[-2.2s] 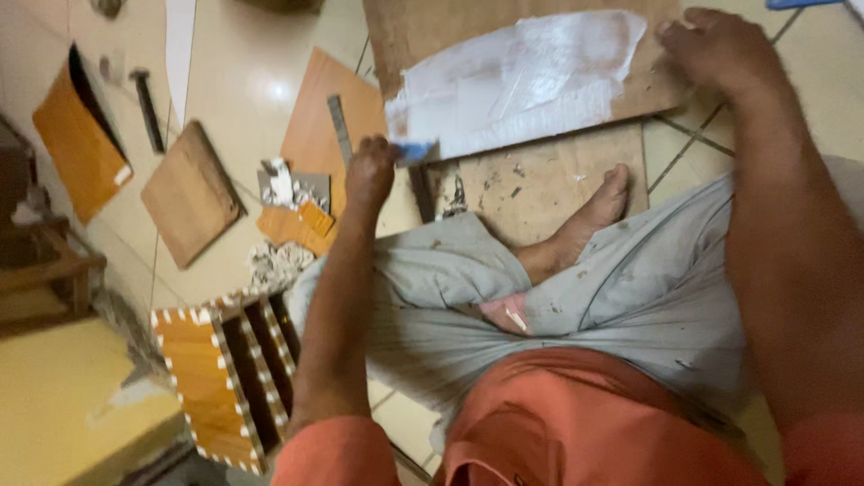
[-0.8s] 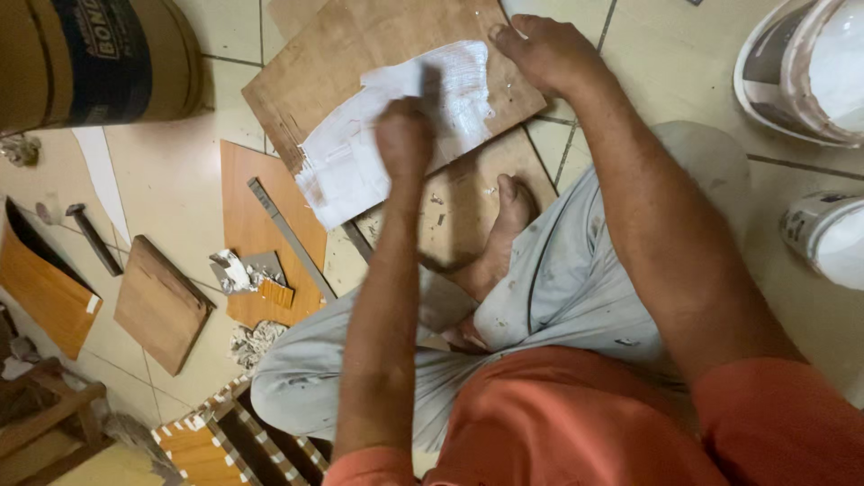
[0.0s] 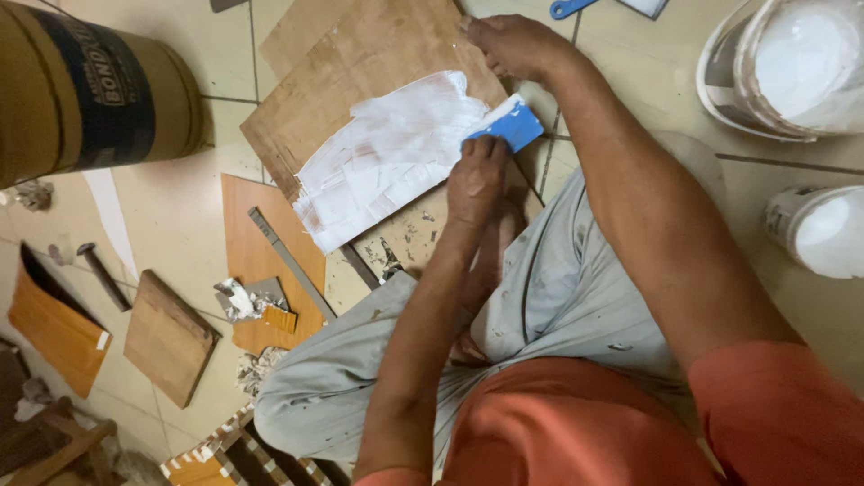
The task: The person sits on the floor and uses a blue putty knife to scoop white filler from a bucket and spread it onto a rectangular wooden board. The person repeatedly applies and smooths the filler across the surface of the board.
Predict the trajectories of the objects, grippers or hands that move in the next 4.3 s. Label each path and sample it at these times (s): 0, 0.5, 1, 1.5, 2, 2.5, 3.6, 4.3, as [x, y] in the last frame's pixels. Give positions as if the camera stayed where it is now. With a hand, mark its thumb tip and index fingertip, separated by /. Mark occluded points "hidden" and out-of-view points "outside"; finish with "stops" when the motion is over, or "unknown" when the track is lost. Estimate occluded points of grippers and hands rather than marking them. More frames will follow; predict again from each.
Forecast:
blue putty knife: [509, 126] [539, 142] [525, 163] [522, 165] [421, 66] [412, 32] stops
rectangular wooden board with white filler: [383, 121] [379, 118] [380, 118] [382, 114] [370, 109] stops
left hand: [500, 160]/[504, 144] [514, 173]/[522, 158] [493, 181]/[503, 168] [493, 189]/[502, 171] [419, 91]/[420, 81] [314, 119]/[305, 117] [302, 176]/[303, 179] [304, 182]/[293, 188]
right hand: [467, 22]/[474, 36] [451, 39]/[457, 34] [451, 46]/[458, 43] [456, 44]/[462, 39] [484, 2]/outside [500, 10]/outside [491, 21]/outside [496, 39]/outside

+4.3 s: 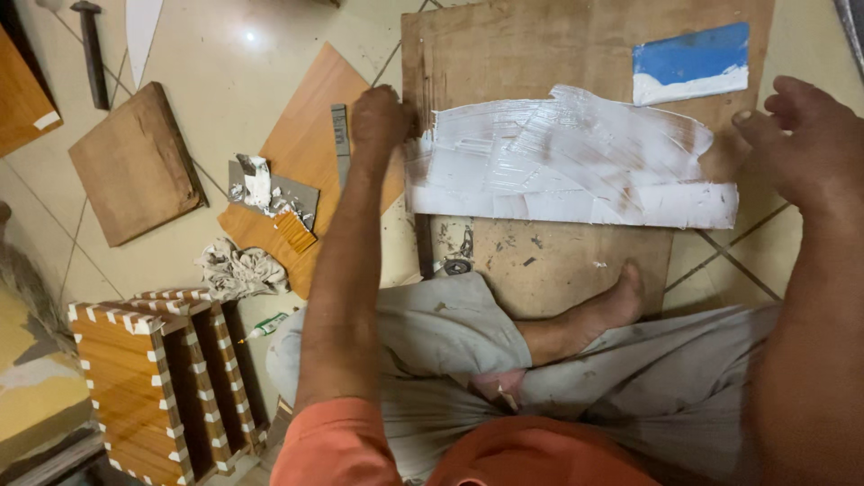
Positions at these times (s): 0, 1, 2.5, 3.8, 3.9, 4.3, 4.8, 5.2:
left hand: [409, 110]/[391, 108] [421, 104]/[412, 109] [419, 98]/[408, 102] [417, 103]/[410, 110] [413, 99]/[408, 105] [423, 101]/[409, 101] [396, 105]/[381, 110] [301, 144]/[288, 133]

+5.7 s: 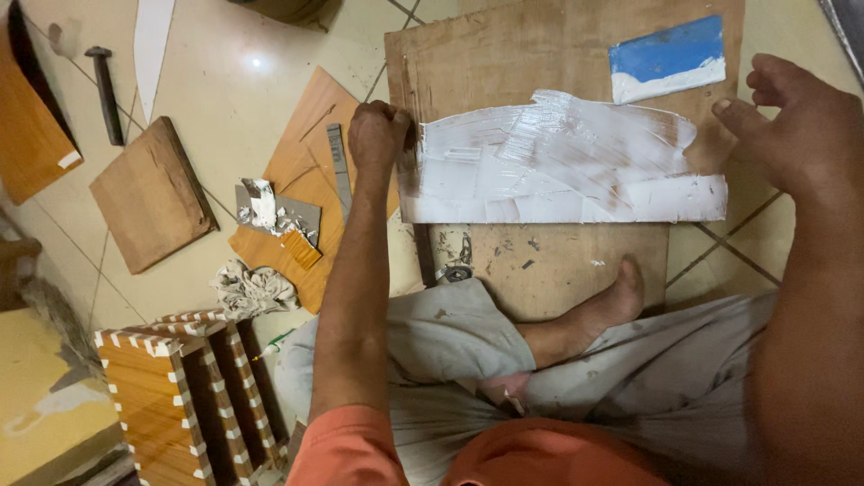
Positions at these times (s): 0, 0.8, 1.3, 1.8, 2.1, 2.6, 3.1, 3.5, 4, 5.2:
left hand: [403, 113]/[393, 115] [405, 107]/[394, 116] [403, 108]/[396, 110] [404, 106]/[398, 101] [396, 97]/[388, 97] [404, 115]/[394, 123] [411, 112]/[393, 120] [404, 108]/[390, 112] [342, 83]/[330, 76] [382, 117]/[383, 112]
right hand: [722, 109]/[771, 64] [715, 112]/[767, 66] [712, 116]/[753, 74] [712, 117]/[760, 70] [711, 119]/[759, 68] [704, 114]/[744, 63] [702, 114]/[747, 62] [708, 118]/[749, 67] [704, 116]/[747, 63] [727, 110]/[770, 64]

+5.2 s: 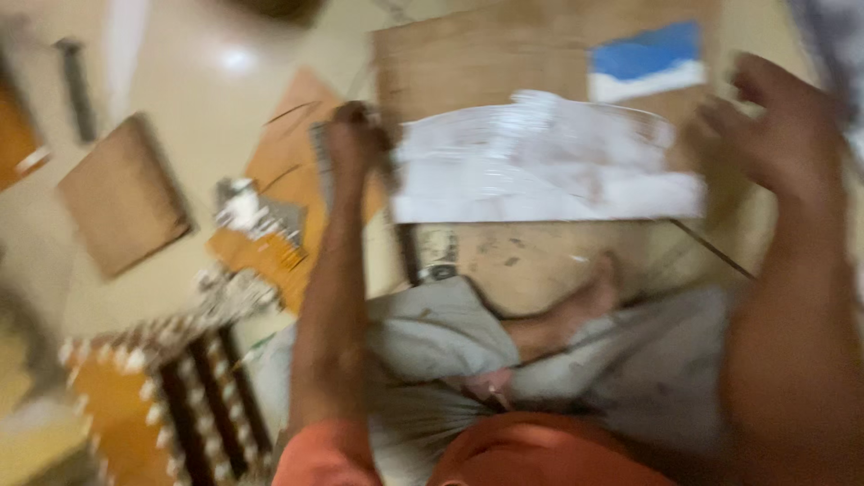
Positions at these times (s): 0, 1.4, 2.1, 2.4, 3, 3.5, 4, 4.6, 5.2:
blue putty knife: [647, 61] [634, 71] [626, 71] [638, 70] [624, 80] [641, 108] [560, 150] outside outside
white filler bucket: hidden outside outside outside outside outside outside outside [859, 403]
left hand: [366, 115]/[366, 111] [581, 75]/[578, 58] [577, 58]/[589, 35] [586, 73]/[598, 41] [581, 78]/[592, 43] [570, 105]/[580, 103] [508, 143]/[497, 128] outside outside
right hand: [701, 111]/[740, 67] [642, 123]/[642, 109] [668, 110]/[676, 80] [664, 109]/[676, 82] [643, 108]/[656, 80] outside outside outside outside

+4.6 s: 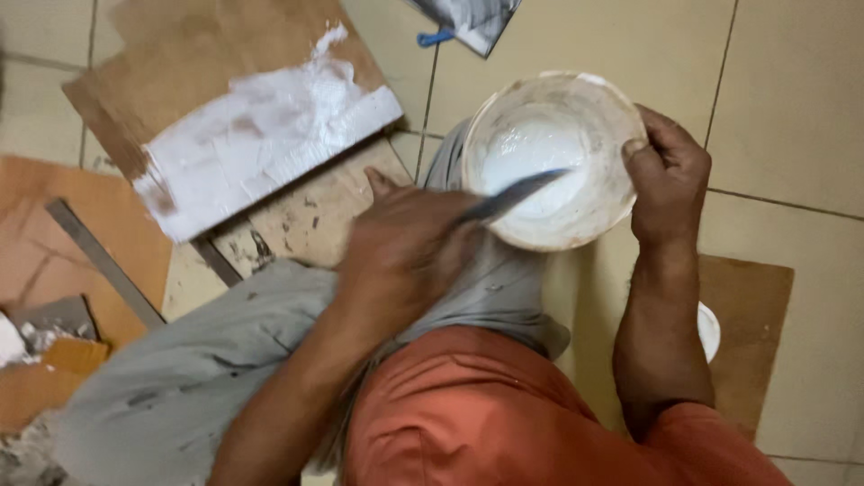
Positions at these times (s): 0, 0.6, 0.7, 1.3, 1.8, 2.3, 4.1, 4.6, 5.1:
blue putty knife: [510, 197] [531, 201] [534, 201] [544, 203] [552, 191] [541, 156] [135, 124] [208, 143] [335, 110]
white filler bucket: [553, 161] [536, 170] [528, 175] [508, 191] [511, 186] [515, 177] hidden hidden [548, 79]
left hand: [472, 232]/[476, 205] [550, 156]/[549, 151] [550, 165]/[552, 163] [523, 189]/[517, 186] [538, 184]/[532, 186] [508, 165]/[518, 163] [151, 128]/[150, 132] [207, 156]/[206, 148] [315, 126]/[311, 101]
right hand: [632, 145]/[626, 107] [612, 149]/[612, 108] [602, 157]/[605, 110] [572, 188]/[575, 137] [577, 178]/[581, 131] [587, 165]/[591, 115] unknown

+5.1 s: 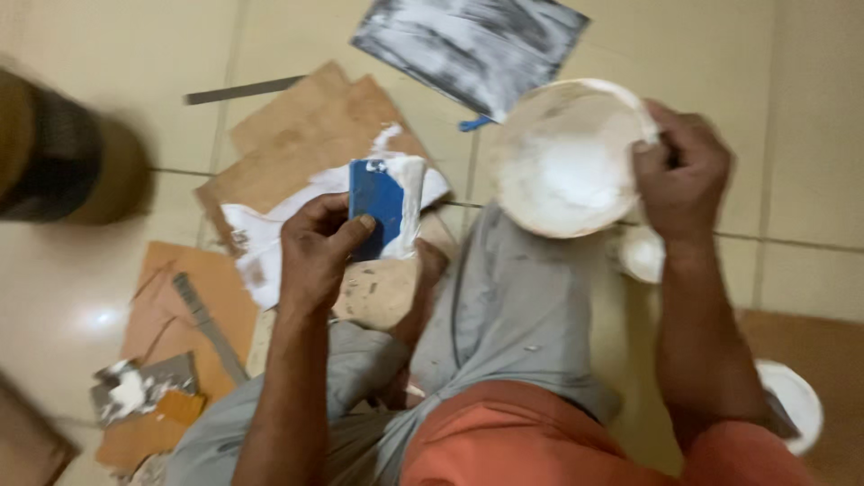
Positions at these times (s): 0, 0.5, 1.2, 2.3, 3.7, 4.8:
blue putty knife: [385, 207] [495, 204] [622, 201] [344, 216] [286, 196] [236, 224]
rectangular wooden board with white filler: [321, 189] [321, 189] [321, 189] [321, 189] [321, 189] [342, 184]
white filler bucket: [572, 158] [565, 201] [577, 215] hidden [567, 151] hidden
left hand: [369, 221]/[366, 202] [582, 197]/[578, 195] [611, 209]/[604, 208] [327, 216]/[330, 210] [278, 201]/[272, 199] [231, 225]/[233, 226]
right hand: [655, 148]/[654, 114] [642, 201]/[640, 162] [660, 225]/[667, 192] unknown

